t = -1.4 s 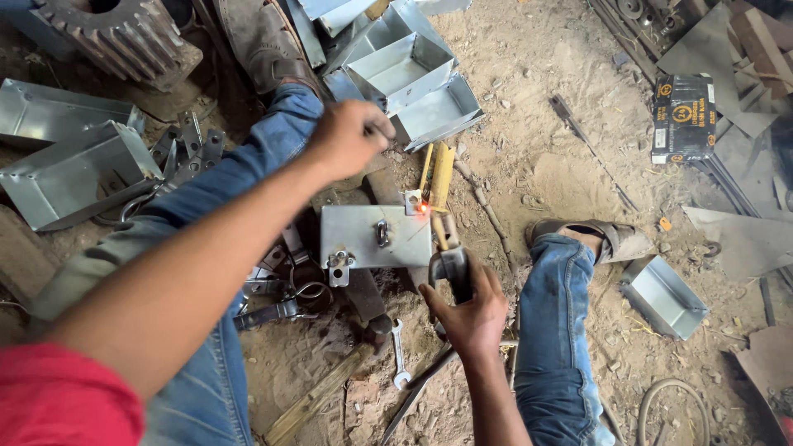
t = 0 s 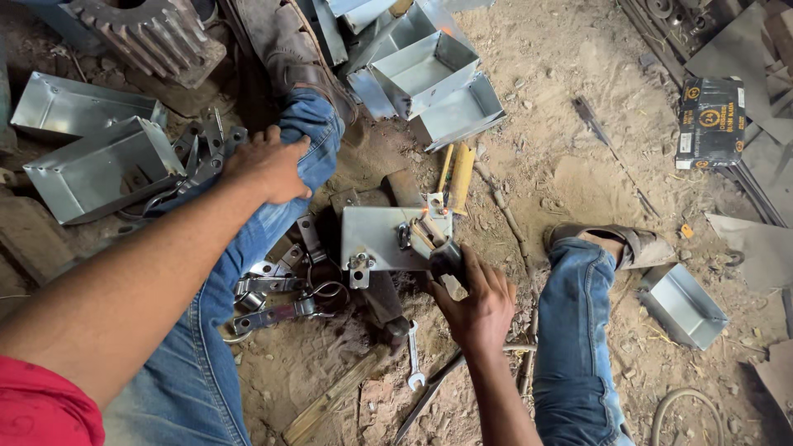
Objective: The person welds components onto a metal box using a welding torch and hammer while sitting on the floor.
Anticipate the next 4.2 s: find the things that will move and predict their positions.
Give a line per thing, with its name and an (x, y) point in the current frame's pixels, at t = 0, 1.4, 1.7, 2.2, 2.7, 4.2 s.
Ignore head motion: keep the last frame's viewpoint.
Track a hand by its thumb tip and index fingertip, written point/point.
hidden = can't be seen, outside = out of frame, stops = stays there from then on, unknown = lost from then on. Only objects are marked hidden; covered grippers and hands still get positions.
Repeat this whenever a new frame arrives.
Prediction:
black welding electrode holder: (446, 258) (448, 259) (453, 262) (452, 262) (481, 268) (468, 270)
right hand: (429, 284)/(466, 245) (437, 288)/(469, 247) (438, 289)/(465, 249) (438, 290)/(463, 252) (457, 289)/(495, 258) (447, 287)/(464, 261)

